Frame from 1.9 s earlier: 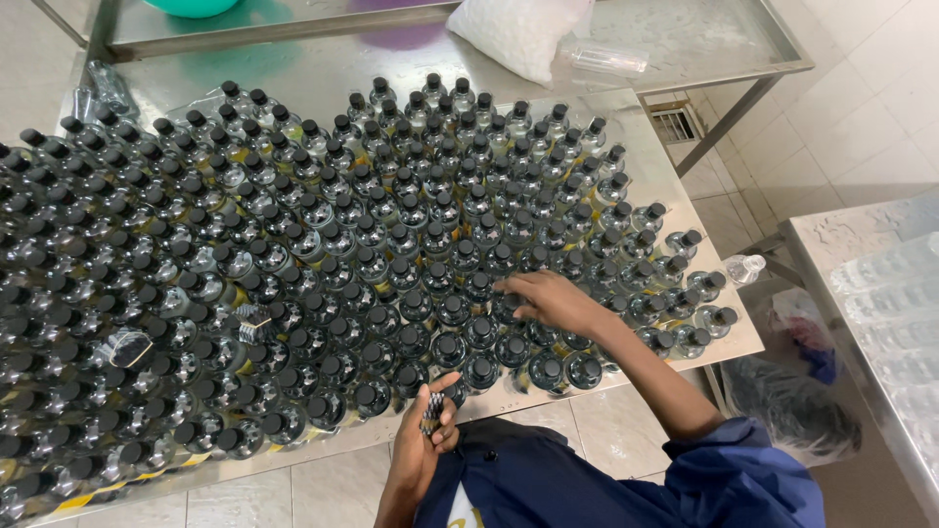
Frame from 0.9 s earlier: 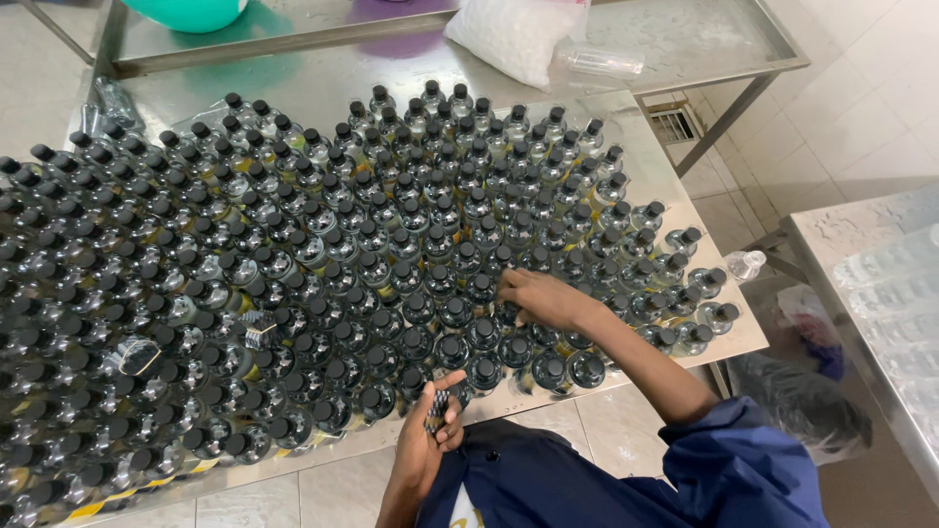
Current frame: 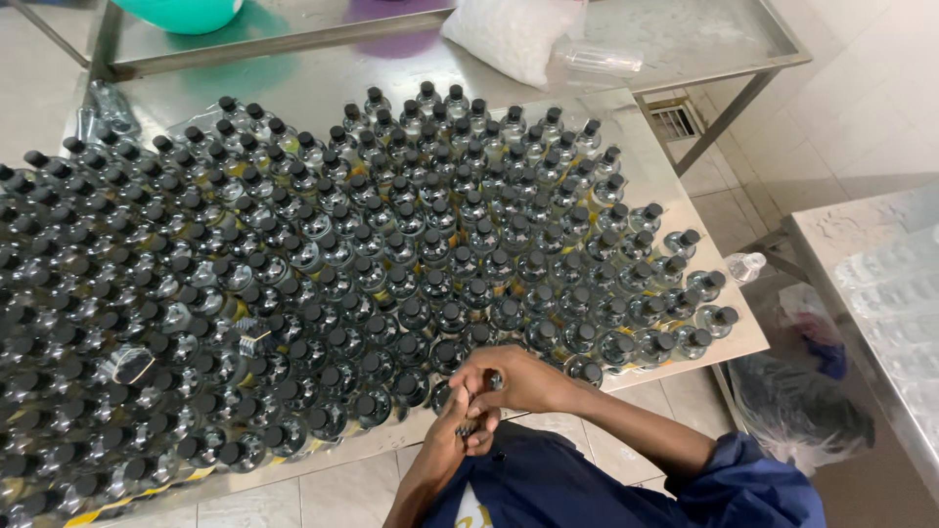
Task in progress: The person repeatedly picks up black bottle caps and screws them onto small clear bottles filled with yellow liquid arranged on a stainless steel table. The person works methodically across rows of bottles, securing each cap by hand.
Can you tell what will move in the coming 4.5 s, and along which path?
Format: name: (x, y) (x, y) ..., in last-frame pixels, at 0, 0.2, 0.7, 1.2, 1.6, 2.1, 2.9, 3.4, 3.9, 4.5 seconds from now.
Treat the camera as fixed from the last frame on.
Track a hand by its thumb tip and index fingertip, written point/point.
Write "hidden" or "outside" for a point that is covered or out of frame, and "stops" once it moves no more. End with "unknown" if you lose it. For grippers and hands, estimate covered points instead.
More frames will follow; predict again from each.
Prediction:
stack of patterned shrink sleeves: (468, 425) (470, 420) (455, 399) (435, 411) (421, 419) (369, 457) (345, 491) (360, 497) (386, 515) (405, 424)
clear shrink sleeve: hidden hidden (480, 280) (500, 255) (506, 260) hidden hidden hidden hidden hidden
left hand: (463, 387)/(477, 411) (465, 382)/(486, 399) (444, 374)/(468, 350) (422, 386)/(448, 363) (408, 397)/(437, 372) (353, 438)/(385, 404) (329, 471)/(368, 435) (343, 479)/(379, 440) (381, 473)/(406, 489) (395, 398)/(432, 374)
right hand: (468, 411)/(450, 386) (473, 394)/(460, 375) (496, 278)/(495, 292) (503, 255)/(493, 255) (506, 264)/(503, 267) (515, 266)/(496, 242) (471, 455)/(430, 440) (385, 493)/(380, 477) (392, 488)/(383, 472) (443, 356)/(427, 341)

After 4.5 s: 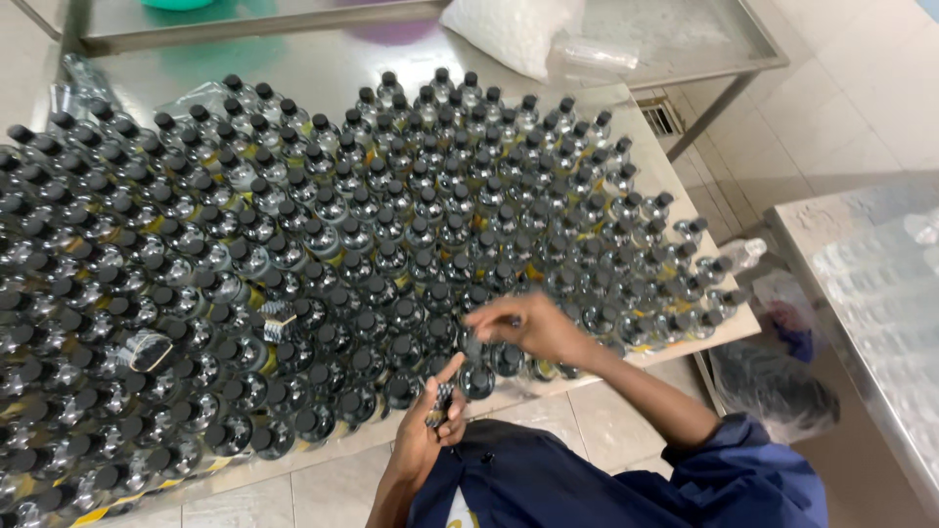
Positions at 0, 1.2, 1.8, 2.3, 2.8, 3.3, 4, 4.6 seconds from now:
stack of patterned shrink sleeves: (439, 405) (431, 381) (420, 378) (436, 378) (434, 369) (406, 388) (418, 383) (429, 368)
clear shrink sleeve: (469, 331) (511, 218) hidden hidden hidden hidden hidden hidden
clear shrink sleeve: hidden hidden hidden hidden (461, 280) (490, 181) stops
left hand: (431, 379)/(460, 356) (417, 356)/(439, 338) (408, 354)/(421, 332) (426, 341)/(446, 364) (422, 342)/(451, 326) (390, 361)/(414, 344) (402, 358)/(426, 341) (416, 341)/(440, 326)
right hand: (482, 336)/(467, 321) (512, 223)/(511, 223) (481, 244)/(476, 236) (439, 357)/(422, 336) (470, 278)/(461, 280) (492, 175)/(482, 175) (494, 193)/(484, 171) (493, 199)/(482, 179)

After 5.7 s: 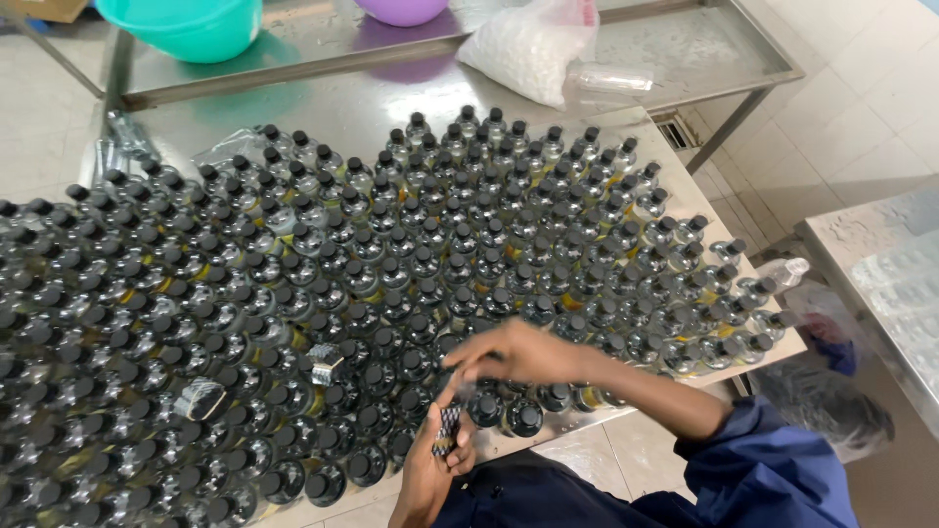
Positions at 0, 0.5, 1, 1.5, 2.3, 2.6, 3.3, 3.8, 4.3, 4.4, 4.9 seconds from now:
stack of patterned shrink sleeves: (446, 431) (403, 461) (396, 465) (414, 456) (482, 430) (478, 425) (418, 456) (405, 470) (422, 463) (421, 465) (474, 423)
clear shrink sleeve: (458, 375) (484, 218) (497, 226) (493, 222) hidden hidden hidden hidden hidden hidden hidden
left hand: (435, 403)/(462, 374) (388, 437)/(413, 408) (378, 441)/(403, 410) (396, 435)/(418, 404) (473, 397)/(494, 409) (466, 391)/(500, 391) (399, 429)/(423, 401) (384, 444)/(407, 412) (399, 440)/(420, 408) (397, 444)/(419, 412) (455, 397)/(458, 377)
right hand: (465, 379)/(442, 368) (486, 215)/(479, 211) (498, 225)/(494, 228) (498, 228)/(492, 230) (487, 399)/(472, 385) (486, 394)/(471, 380) (450, 198)/(444, 199) (456, 193)/(446, 196) (456, 207)/(455, 211) (457, 208)/(456, 211) (492, 379)/(466, 372)

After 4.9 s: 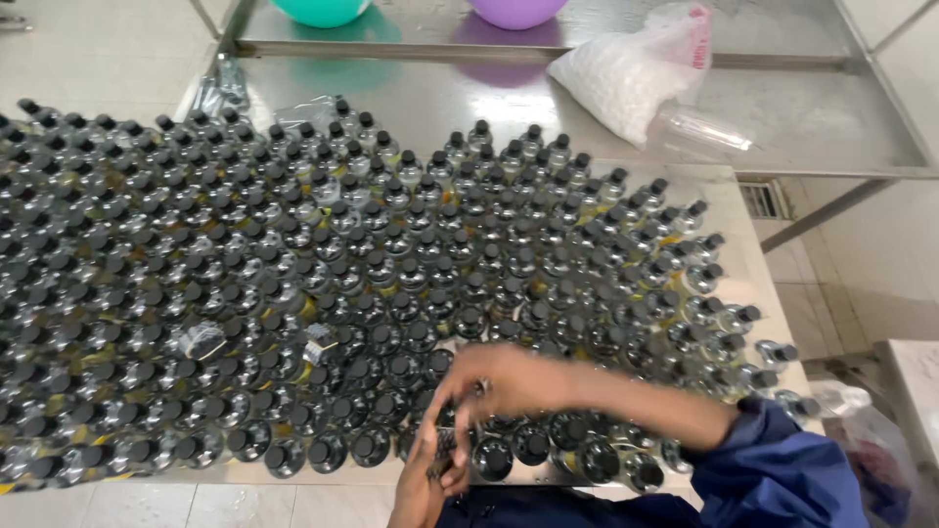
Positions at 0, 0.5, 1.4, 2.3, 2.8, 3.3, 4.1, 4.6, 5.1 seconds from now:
stack of patterned shrink sleeves: (442, 452) (488, 472) (392, 462) (381, 452) (394, 448) (424, 474) (389, 458) (375, 459) (383, 456)
left hand: (429, 422)/(443, 398) (479, 434)/(508, 407) (376, 437)/(415, 411) (368, 427)/(410, 406) (381, 423)/(409, 394) (426, 439)/(446, 460) (384, 427)/(422, 408) (363, 431)/(401, 411) (373, 426)/(411, 407)
right hand: (463, 422)/(438, 406) (500, 447)/(490, 429) (488, 237)/(483, 231) (492, 253)/(497, 261) (459, 339)/(439, 337) (422, 465)/(413, 443) (516, 268)/(509, 261) (517, 294)/(513, 291) (513, 292)/(512, 263)

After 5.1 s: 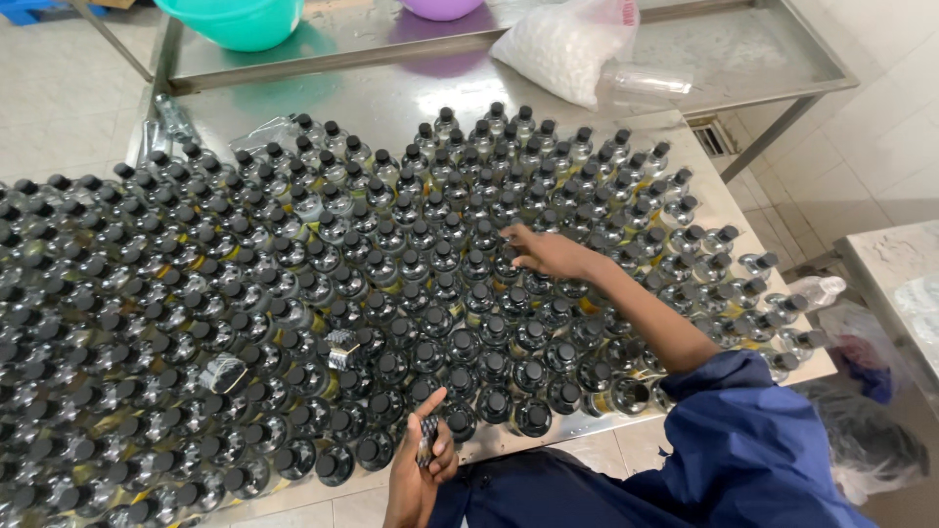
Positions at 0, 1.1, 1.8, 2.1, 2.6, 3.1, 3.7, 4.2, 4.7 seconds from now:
stack of patterned shrink sleeves: (427, 440) (479, 426) (442, 431) (443, 428) (473, 420) (484, 433) (464, 431) (462, 425) (460, 423)
clear shrink sleeve: hidden (532, 325) (546, 268) (547, 269) hidden hidden hidden hidden hidden
clear shrink sleeve: hidden hidden hidden hidden hidden (494, 415) (549, 292) (559, 290) (558, 298)
left hand: (413, 413)/(441, 391) (474, 395)/(501, 376) (432, 405)/(456, 384) (434, 400)/(458, 380) (461, 389)/(488, 417) (479, 407)/(510, 411) (458, 404)/(490, 386) (452, 397)/(487, 383) (450, 395)/(486, 385)
right hand: (512, 262)/(503, 236) (536, 323)/(527, 324) (546, 278)/(538, 270) (548, 277)/(543, 273) (484, 412)/(471, 389) (501, 407)/(488, 396) (556, 290)/(545, 286) (557, 293)/(553, 286) (564, 300)/(550, 296)

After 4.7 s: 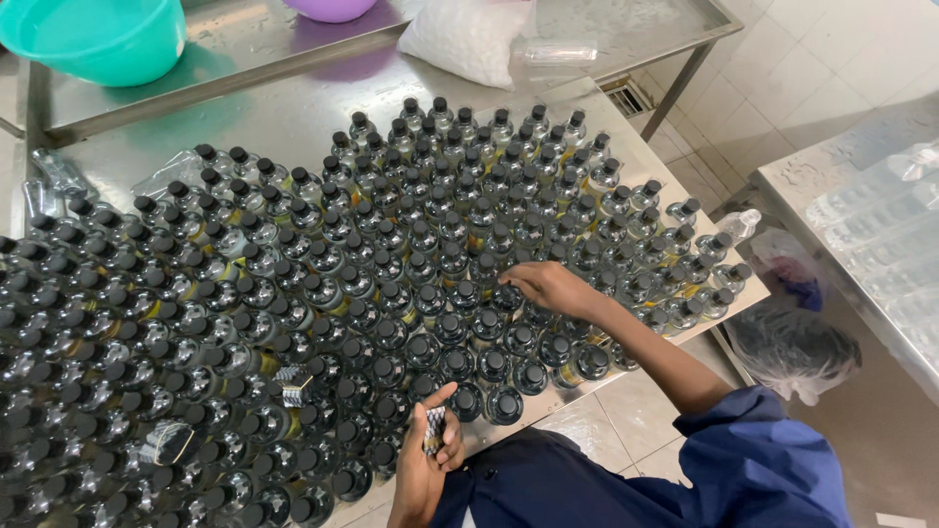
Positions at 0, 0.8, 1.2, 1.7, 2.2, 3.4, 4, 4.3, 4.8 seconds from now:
stack of patterned shrink sleeves: (433, 430) (424, 433) (443, 446) (464, 463) (450, 448) (526, 471) (512, 461) stops
clear shrink sleeve: hidden hidden hidden (471, 440) (512, 327) hidden hidden hidden hidden
left hand: (417, 404)/(452, 384) (410, 409)/(447, 389) (437, 416)/(461, 390) (461, 436)/(496, 428) (438, 424)/(464, 399) (514, 431)/(532, 440) (496, 431)/(515, 403) (491, 435)/(510, 409) (494, 439)/(516, 417)
right hand: (513, 283)/(499, 282) (511, 300)/(498, 284) (451, 446)/(434, 418) (479, 443)/(468, 424) (514, 328)/(507, 320) (525, 436)/(526, 437) (527, 370)/(513, 365) (544, 375)/(534, 376) (540, 383)/(521, 370)

